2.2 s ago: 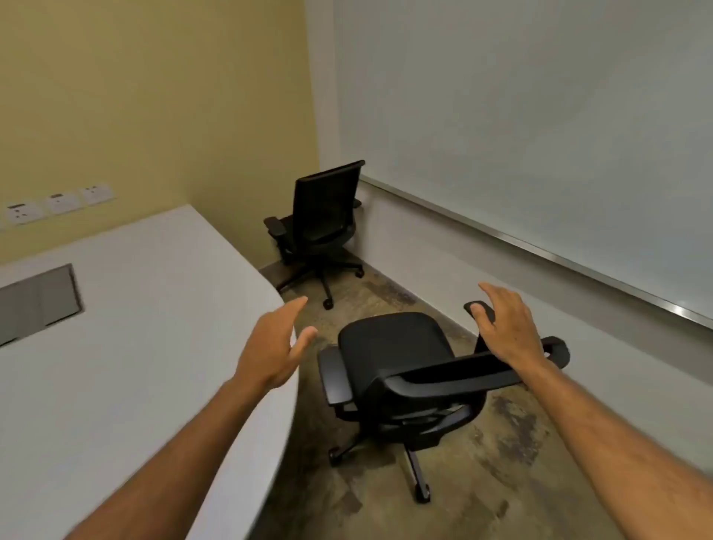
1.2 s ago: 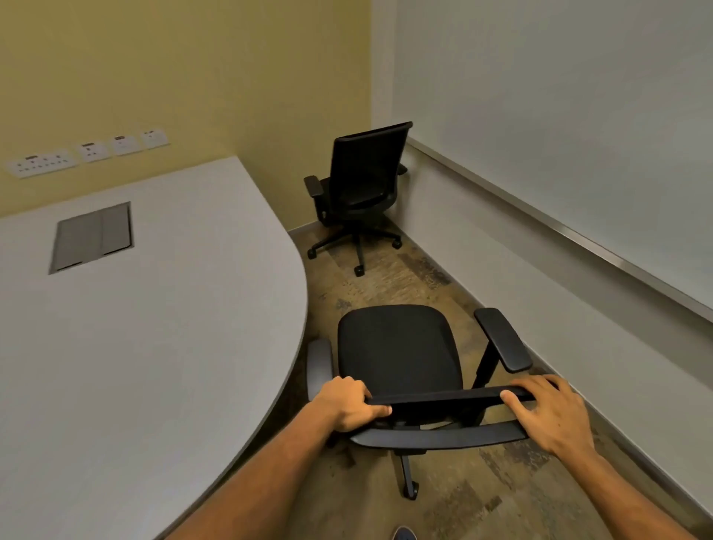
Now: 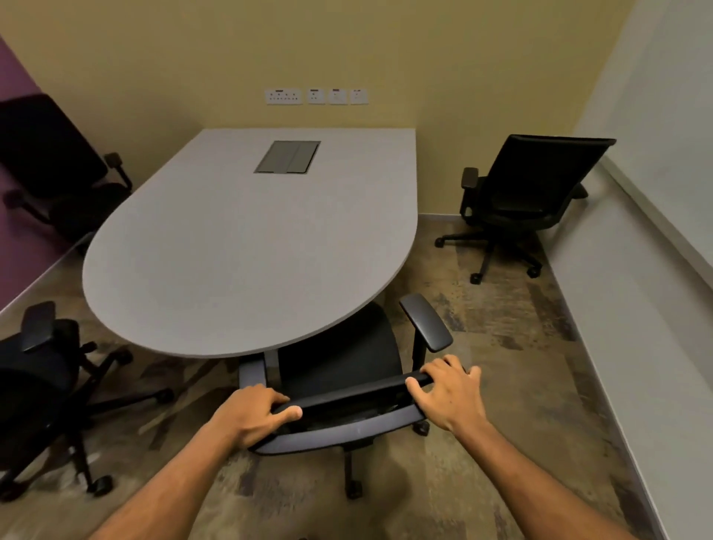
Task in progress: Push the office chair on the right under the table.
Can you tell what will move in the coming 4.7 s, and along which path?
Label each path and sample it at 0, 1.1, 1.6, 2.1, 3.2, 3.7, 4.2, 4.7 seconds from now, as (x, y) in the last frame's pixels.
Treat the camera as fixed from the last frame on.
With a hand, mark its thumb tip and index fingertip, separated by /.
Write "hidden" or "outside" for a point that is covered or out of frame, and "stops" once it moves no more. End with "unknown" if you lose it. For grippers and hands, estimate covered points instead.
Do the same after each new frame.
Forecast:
black office chair: (340, 384) (364, 347) (357, 361) (362, 368) (361, 366) (385, 345) (386, 362) (372, 353)
left hand: (304, 405)/(291, 400) (438, 317)/(436, 308) (433, 341)/(432, 330) (351, 350)/(349, 351) (347, 367)/(333, 371) (363, 360)/(360, 367) (371, 368)/(365, 373) (356, 358)/(352, 366)
right hand: (412, 378)/(425, 384) (428, 316)/(421, 319) (423, 337)/(421, 340) (385, 367)/(378, 367) (404, 340)/(405, 333) (425, 316)/(438, 315) (440, 326)/(432, 323) (432, 321)/(426, 323)

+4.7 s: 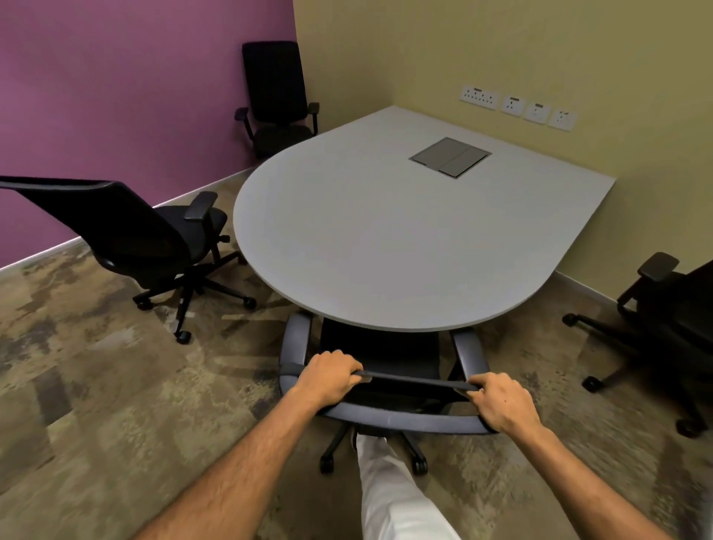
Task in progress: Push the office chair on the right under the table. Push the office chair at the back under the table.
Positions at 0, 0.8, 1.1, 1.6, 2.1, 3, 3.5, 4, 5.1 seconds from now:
black office chair: (384, 379) (398, 336) (384, 344) stops
black office chair: (680, 323) (680, 323) (680, 323) (680, 323) outside outside (692, 311) (652, 289) (633, 219)
left hand: (365, 372)/(359, 376) (391, 291)/(390, 295) (449, 279)/(427, 288) outside/(702, 249) outside outside outside outside/(709, 263) (663, 199)/(639, 205)
right hand: (469, 392)/(463, 389) (453, 294)/(464, 302) (476, 277)/(472, 284) outside outside outside outside outside (669, 181)/(651, 189)

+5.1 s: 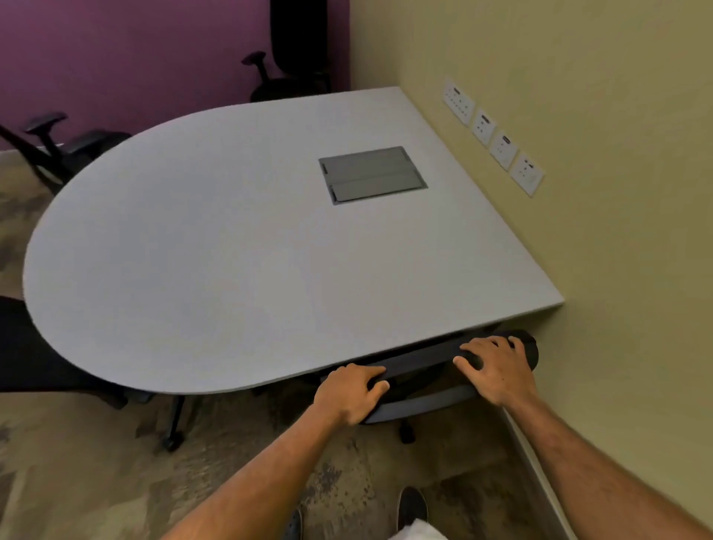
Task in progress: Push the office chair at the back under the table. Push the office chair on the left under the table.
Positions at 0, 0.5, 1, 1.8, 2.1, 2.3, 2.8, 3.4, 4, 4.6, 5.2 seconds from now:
black office chair: (423, 379) (421, 368) (279, 260) stops
black office chair: (67, 156) (67, 156) (67, 156) (67, 156) (67, 156) (67, 156) (67, 156) (67, 156) (32, 140) (4, 135) outside
left hand: (390, 380)/(385, 364) (379, 352)/(373, 361) (74, 431)/(84, 419) outside outside outside outside outside outside outside outside
right hand: (458, 356)/(466, 351) (447, 330)/(453, 339) (168, 380)/(175, 352) outside outside outside outside outside outside outside outside

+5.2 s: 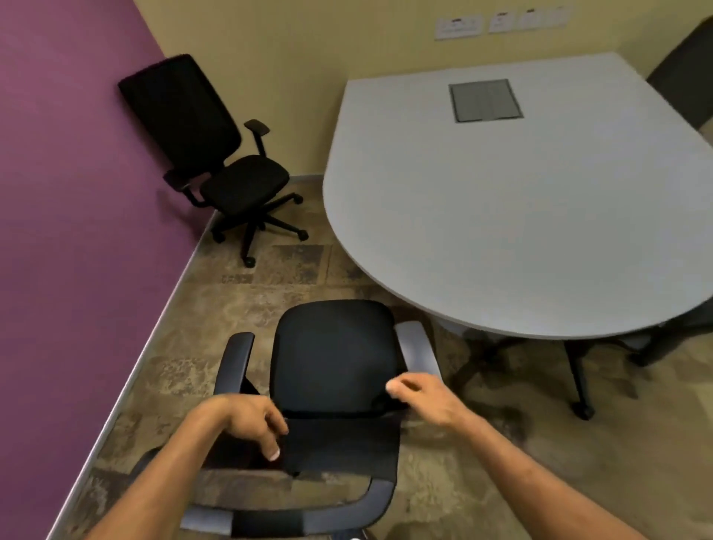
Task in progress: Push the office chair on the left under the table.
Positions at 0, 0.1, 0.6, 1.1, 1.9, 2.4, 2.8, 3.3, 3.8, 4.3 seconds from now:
black office chair: (323, 406) (323, 406) (326, 380) (326, 387) (318, 402) (318, 402) (307, 406) (333, 379) (376, 335) (386, 331)
left hand: (275, 458)/(286, 432) (316, 405)/(317, 384) (424, 386)/(428, 366) (426, 387)/(430, 368) (387, 402)/(400, 377) (262, 384)/(280, 360) (161, 448)/(201, 416) (214, 363)/(229, 364) (277, 274)/(293, 272) (288, 249)/(298, 250)
right hand: (383, 389)/(387, 395) (412, 373)/(415, 368) (416, 399)/(410, 395) (418, 399)/(414, 392) (412, 404)/(425, 404) (303, 398)/(324, 388) (198, 487)/(245, 455) (264, 411)/(282, 418) (326, 316)/(342, 327) (342, 305)/(357, 310)

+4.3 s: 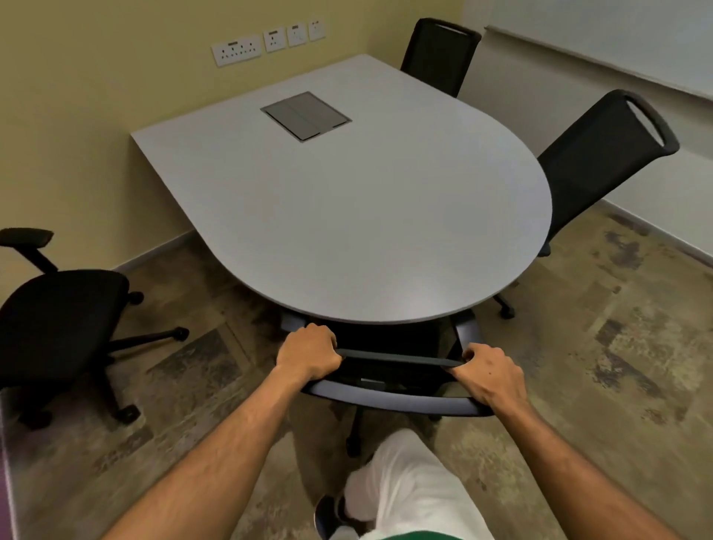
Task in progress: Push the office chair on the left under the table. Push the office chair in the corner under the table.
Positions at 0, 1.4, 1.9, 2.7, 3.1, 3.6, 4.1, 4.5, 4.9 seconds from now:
black office chair: (384, 362) (358, 347) stops
black office chair: (45, 328) (45, 328) (45, 328) (45, 328) (45, 328) (19, 340) (19, 340) (30, 336) (50, 318)
left hand: (337, 356)/(337, 348) (282, 251)/(270, 279) (33, 299)/(48, 306) outside outside outside outside outside outside
right hand: (453, 367)/(463, 360) (319, 242)/(332, 266) (87, 247)/(99, 263) outside outside outside outside outside outside

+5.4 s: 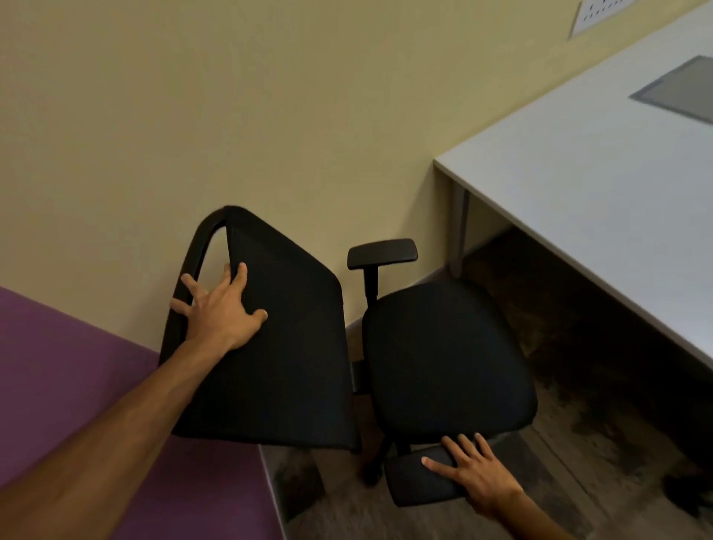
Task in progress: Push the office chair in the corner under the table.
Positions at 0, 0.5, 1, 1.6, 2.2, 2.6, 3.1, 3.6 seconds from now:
black office chair: (368, 373) (405, 336) (423, 329) (431, 318) (441, 300) (467, 297) (516, 283) (532, 257)
left hand: (265, 311)/(240, 262) (329, 291)/(309, 257) (340, 322)/(342, 289) (305, 272)/(337, 280) (328, 215)/(354, 226) (369, 196)/(397, 207) (452, 164)/(476, 174) (493, 138)/(504, 139)
right hand: (459, 475)/(420, 445) (522, 445)/(498, 410) (481, 374)/(485, 346) (435, 338)/(465, 347) (421, 292)/(453, 338) (470, 263)/(508, 301) (570, 223)/(595, 266) (610, 181)/(643, 219)

